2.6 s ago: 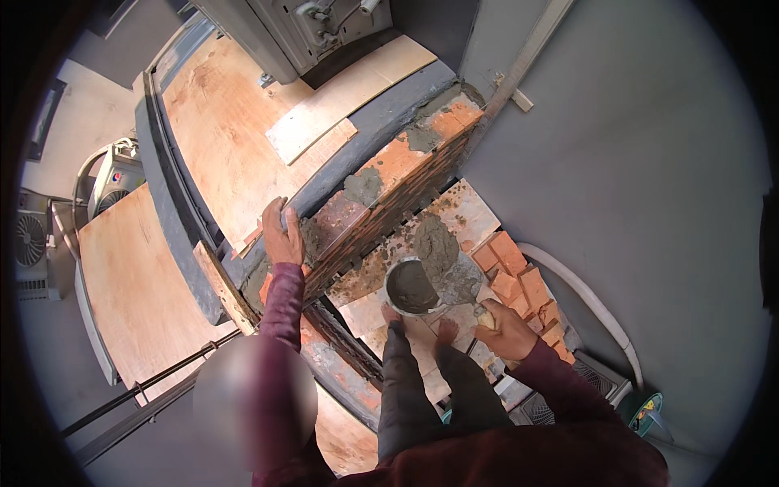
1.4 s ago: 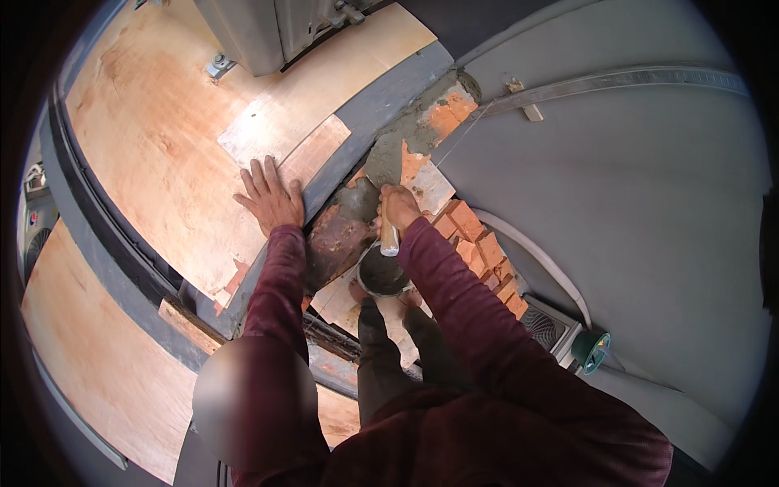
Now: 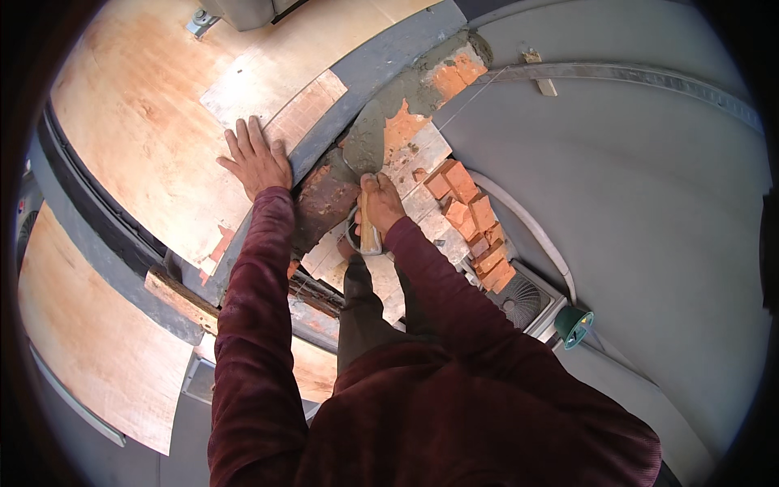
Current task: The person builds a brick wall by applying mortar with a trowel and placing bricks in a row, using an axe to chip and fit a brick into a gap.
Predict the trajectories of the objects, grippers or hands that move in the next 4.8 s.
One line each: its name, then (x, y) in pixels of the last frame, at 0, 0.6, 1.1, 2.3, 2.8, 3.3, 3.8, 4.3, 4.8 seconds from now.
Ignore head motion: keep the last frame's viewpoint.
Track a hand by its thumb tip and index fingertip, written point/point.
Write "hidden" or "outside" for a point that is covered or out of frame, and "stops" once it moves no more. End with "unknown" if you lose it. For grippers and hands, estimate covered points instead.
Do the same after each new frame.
wooden-handled trowel: (364, 156) (430, 217) (429, 234) (350, 233) (364, 228) (394, 247) (404, 246) (484, 102) (483, 134)
left hand: (278, 138)/(254, 117) (276, 135)/(250, 116) (265, 136)/(235, 120) (243, 142)/(212, 126) (245, 125)/(223, 128) (257, 140)/(224, 124) (255, 136)/(223, 120) (269, 134)/(240, 118) (267, 138)/(240, 123)
right hand: (370, 176)/(369, 178) (442, 260)/(438, 257) (442, 262)/(444, 251) (356, 259)/(356, 245) (383, 255)/(377, 240) (414, 281)/(407, 268) (421, 302)/(418, 279) (482, 120)/(467, 107) (483, 169)/(484, 165)

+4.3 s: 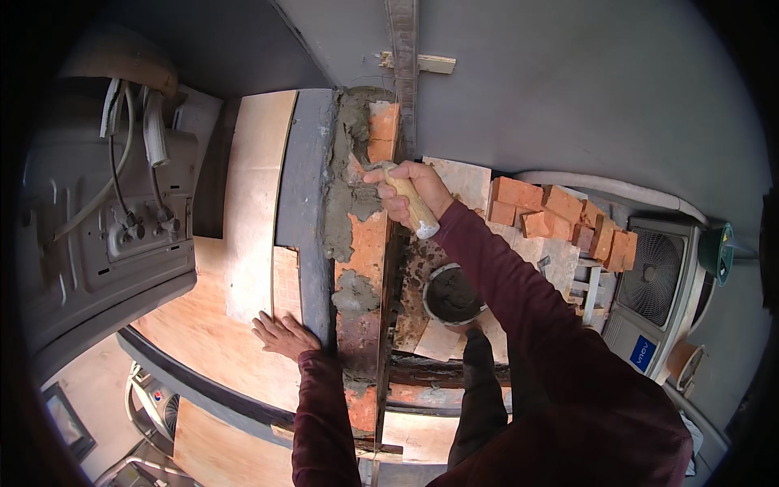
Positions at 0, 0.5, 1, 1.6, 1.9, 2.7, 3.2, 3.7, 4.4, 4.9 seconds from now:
wooden-handled trowel: (375, 170) (439, 173) (397, 140) (381, 161) (376, 130) (385, 152) (439, 236) (453, 294) (453, 301) (455, 307)
right hand: (391, 189)/(367, 193) (465, 210)/(473, 197) (416, 170)/(428, 165) (405, 173)/(417, 169) (398, 150)/(409, 161) (406, 165)/(406, 183) (466, 270)/(468, 247) (470, 302)/(472, 298) (476, 311)/(474, 308) (485, 311)/(473, 304)

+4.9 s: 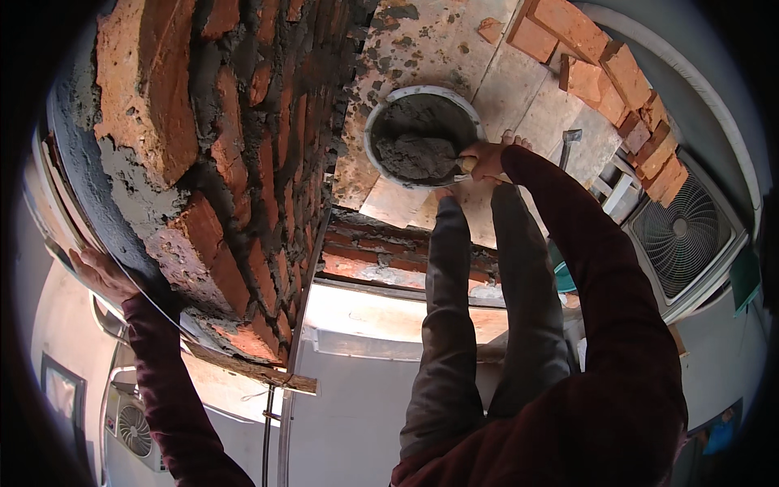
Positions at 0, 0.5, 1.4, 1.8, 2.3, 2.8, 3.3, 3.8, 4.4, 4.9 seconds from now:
wooden-handled trowel: (431, 158) (473, 186) hidden hidden hidden hidden hidden (285, 8) hidden hidden
left hand: (84, 252)/(75, 247) (96, 246)/(81, 248) (114, 213)/(92, 221) (107, 221)/(91, 225) (108, 221)/(91, 227) (107, 221)/(90, 226) (106, 229)/(90, 229) (98, 240)/(85, 240) (105, 224)/(90, 231) (113, 211)/(92, 223)
right hand: (477, 178)/(460, 160) (530, 243)/(513, 213) unknown

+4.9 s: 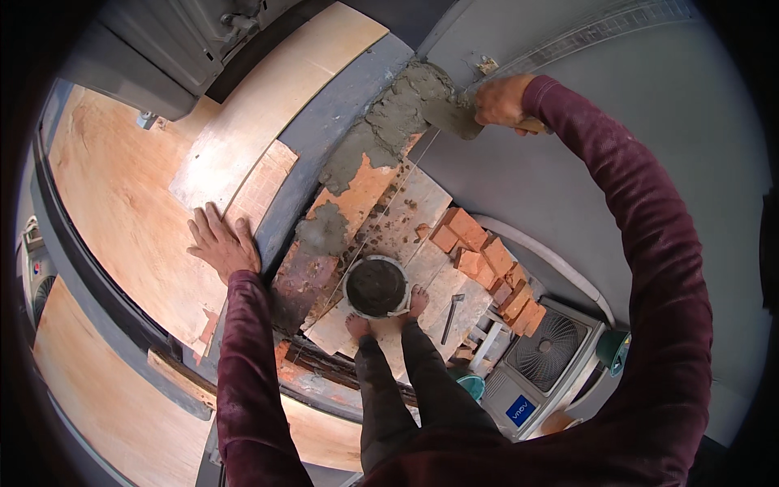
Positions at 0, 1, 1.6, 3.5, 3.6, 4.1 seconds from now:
wooden-handled trowel: (453, 118) (437, 110) (386, 128) (374, 289) (391, 287) (410, 323)
white mortar bucket: (376, 287) (376, 287) (376, 287) (378, 285) (393, 279) (432, 303)
left hand: (240, 217)/(209, 204) (244, 215)/(215, 201) (243, 214)/(214, 200) (355, 300)/(351, 298) (366, 297)/(364, 293) (396, 335)/(394, 326)
right hand: (495, 120)/(502, 122) (489, 109)/(491, 102) (438, 126)/(443, 119) (395, 299)/(391, 295) (407, 299)/(401, 295) (440, 343)/(424, 331)

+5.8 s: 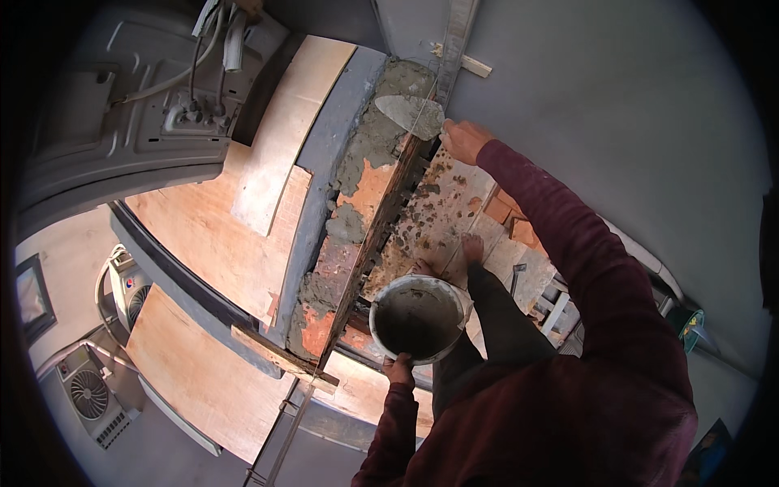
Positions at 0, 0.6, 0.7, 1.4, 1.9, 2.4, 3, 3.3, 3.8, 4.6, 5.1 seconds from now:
wooden-handled trowel: (417, 117) (416, 146) (418, 126) (425, 151) (439, 240) (484, 276) (477, 336) (454, 250) (409, 121) (415, 148) (407, 184)
white mortar bucket: (417, 320) (418, 323) (417, 324) (420, 323) (420, 321) (451, 321) (460, 320) (425, 309) (419, 340) (428, 328) (429, 328)
left hand: (407, 354)/(400, 347) (408, 358)/(401, 351) (408, 358)/(401, 352) (409, 358)/(402, 351) (407, 350)/(402, 344) (424, 339)/(419, 345) (410, 340)/(415, 355) (386, 348)/(400, 341) (392, 375)/(402, 366) (402, 357)/(405, 353) (402, 356)/(404, 352)
right hand: (443, 141)/(452, 137) (442, 172)/(451, 167) (448, 152)/(458, 148) (439, 189)/(439, 180) (460, 276)/(463, 260) (519, 308)/(517, 295) (524, 342)/(514, 334) (523, 258)/(497, 249) (457, 124)/(446, 113) (443, 172)/(453, 168) (424, 211)/(425, 199)

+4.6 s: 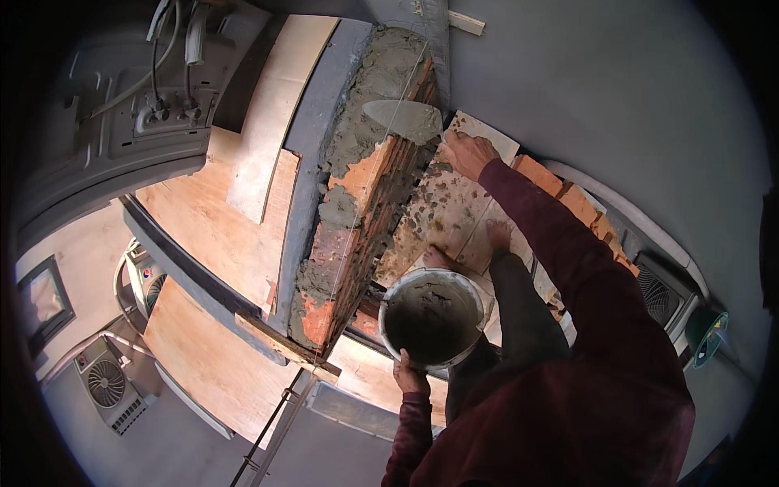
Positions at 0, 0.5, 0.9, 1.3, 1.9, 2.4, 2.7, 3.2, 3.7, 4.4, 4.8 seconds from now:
wooden-handled trowel: (413, 122) (407, 162) (425, 105) (444, 164) (481, 251) (473, 305) (472, 296) (400, 89) (405, 59) (361, 167) (406, 222)
white mortar bucket: (432, 319) (434, 319) (431, 307) (434, 295) (452, 278) (467, 285) (451, 279) (433, 299) (418, 299) (416, 302) (410, 299)
left hand: (402, 350)/(407, 345) (404, 348)/(406, 344) (409, 336)/(407, 331) (416, 324)/(413, 319) (423, 291)/(421, 296) (439, 299)/(436, 302) (389, 297)/(410, 293) (384, 313)/(396, 322) (383, 315)/(396, 319) (395, 317)/(396, 322) (387, 314)/(392, 316)
right hand: (445, 146)/(457, 142) (425, 190)/(428, 177) (457, 134)/(465, 129) (470, 196)/(475, 188) (510, 288)/(509, 280) (505, 312)/(497, 303) (522, 323)/(510, 306) (417, 97)/(402, 111) (399, 81)/(409, 92) (361, 188)/(375, 190) (448, 281)/(455, 248)

